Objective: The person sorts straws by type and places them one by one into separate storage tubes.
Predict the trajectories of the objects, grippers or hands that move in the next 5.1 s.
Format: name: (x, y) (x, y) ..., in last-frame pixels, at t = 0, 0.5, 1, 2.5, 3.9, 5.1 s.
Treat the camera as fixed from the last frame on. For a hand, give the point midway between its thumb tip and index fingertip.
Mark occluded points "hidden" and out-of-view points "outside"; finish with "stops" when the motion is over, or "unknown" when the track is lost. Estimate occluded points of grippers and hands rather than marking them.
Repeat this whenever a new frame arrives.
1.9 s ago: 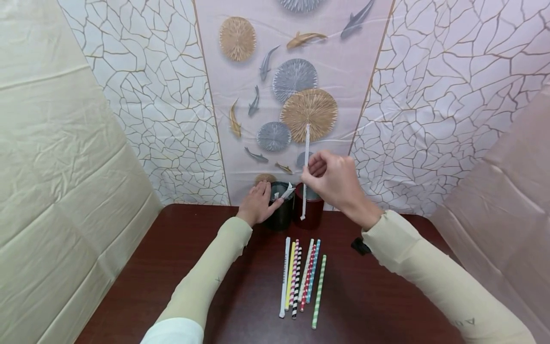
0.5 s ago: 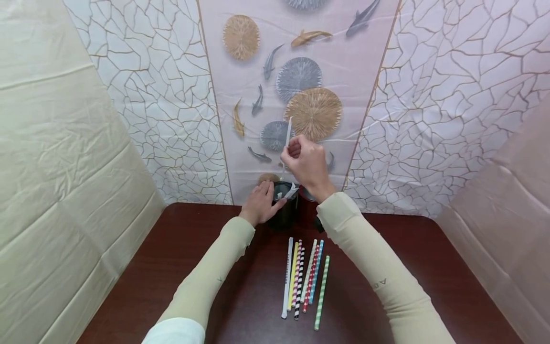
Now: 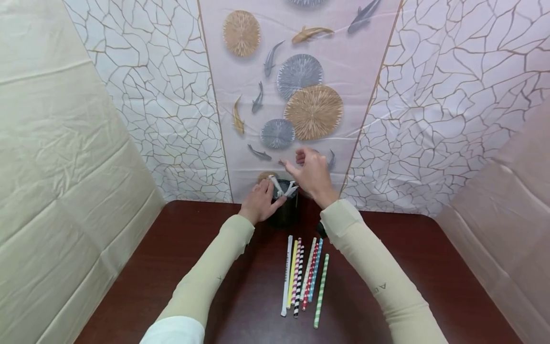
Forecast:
white paper-wrapped straw: (287, 275) (287, 275) (287, 275) (287, 275) (288, 274) (309, 243)
right hand: (295, 159) (305, 163) (307, 183) (290, 251) (292, 256) (311, 229)

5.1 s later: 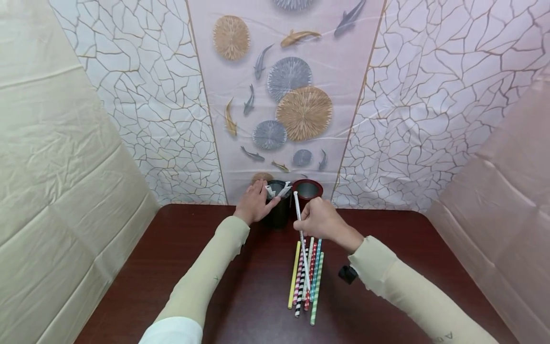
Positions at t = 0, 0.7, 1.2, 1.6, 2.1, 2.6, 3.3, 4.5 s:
white paper-wrapped straw: (302, 241) (310, 172) (307, 130) (291, 137) (281, 185) stops
right hand: (305, 227) (317, 160) (316, 126) (298, 134) (284, 159) (299, 152) (318, 161) (312, 188)

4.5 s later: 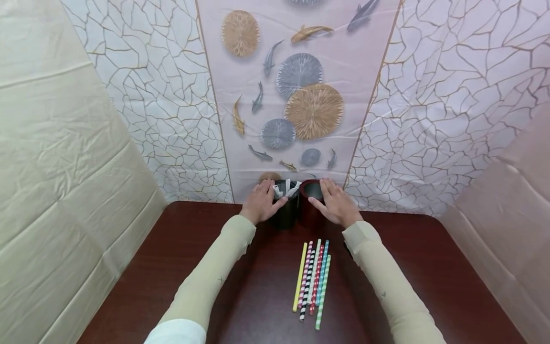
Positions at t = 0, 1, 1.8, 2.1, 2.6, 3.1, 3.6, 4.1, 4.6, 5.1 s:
yellow straw: (300, 276) (300, 276) (300, 276) (300, 276) (299, 276) (298, 276) (293, 268) (291, 242) (295, 198) (301, 156)
left hand: (286, 190) (280, 211) (301, 250) (306, 256) (308, 258) (307, 257) (302, 252) (300, 227) (304, 184) (306, 145)

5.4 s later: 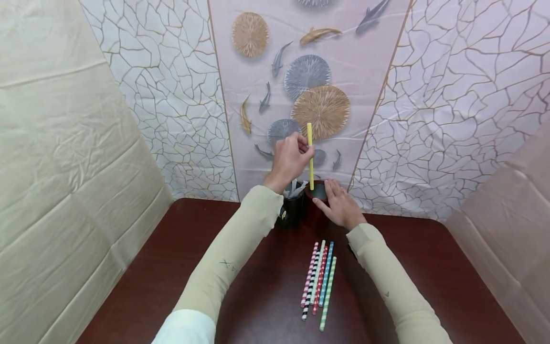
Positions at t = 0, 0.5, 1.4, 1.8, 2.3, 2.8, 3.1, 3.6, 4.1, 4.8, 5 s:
yellow straw: (311, 156) (315, 161) (311, 184) stops
pink and white striped straw: (309, 274) (309, 274) (309, 274) (309, 274) (309, 274) (309, 274) (310, 274) (308, 273) (303, 268) (303, 238) (306, 226)
left hand: (315, 147) (318, 154) (309, 185) (308, 212) (312, 245) (315, 258) (316, 257) (315, 256) (311, 253) (310, 223) (313, 211)

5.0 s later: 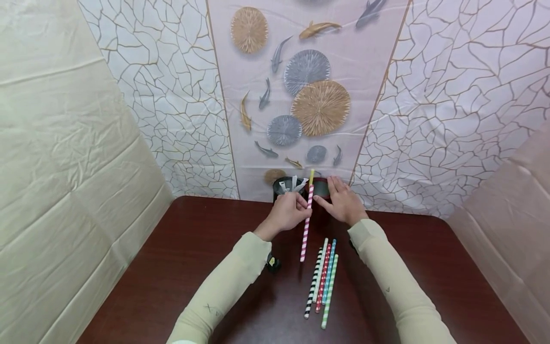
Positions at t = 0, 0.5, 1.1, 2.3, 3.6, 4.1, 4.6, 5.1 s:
pink and white striped straw: (307, 224) (312, 171) (319, 165) (319, 191) stops
black and white striped straw: (314, 282) (314, 282) (314, 282) (314, 282) (314, 282) (310, 281) (305, 272) (301, 253)
left hand: (314, 208) (316, 163) (324, 159) (317, 198) (319, 262) (319, 261) (313, 255) (310, 233)

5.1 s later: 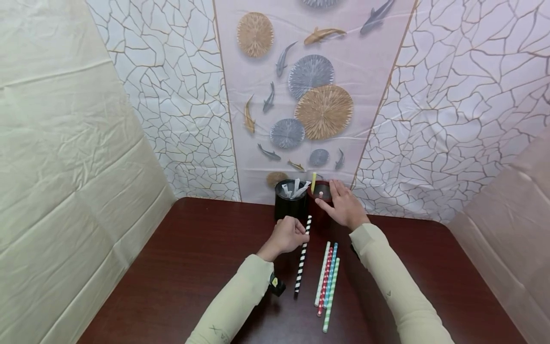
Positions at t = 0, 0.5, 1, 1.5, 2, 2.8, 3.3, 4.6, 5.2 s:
black and white striped straw: (302, 256) (303, 221) (309, 183) (319, 155) (328, 155) (316, 192) stops
left hand: (312, 235) (311, 203) (315, 168) (324, 142) (332, 146) (328, 162) (330, 179) (325, 250) (327, 262)

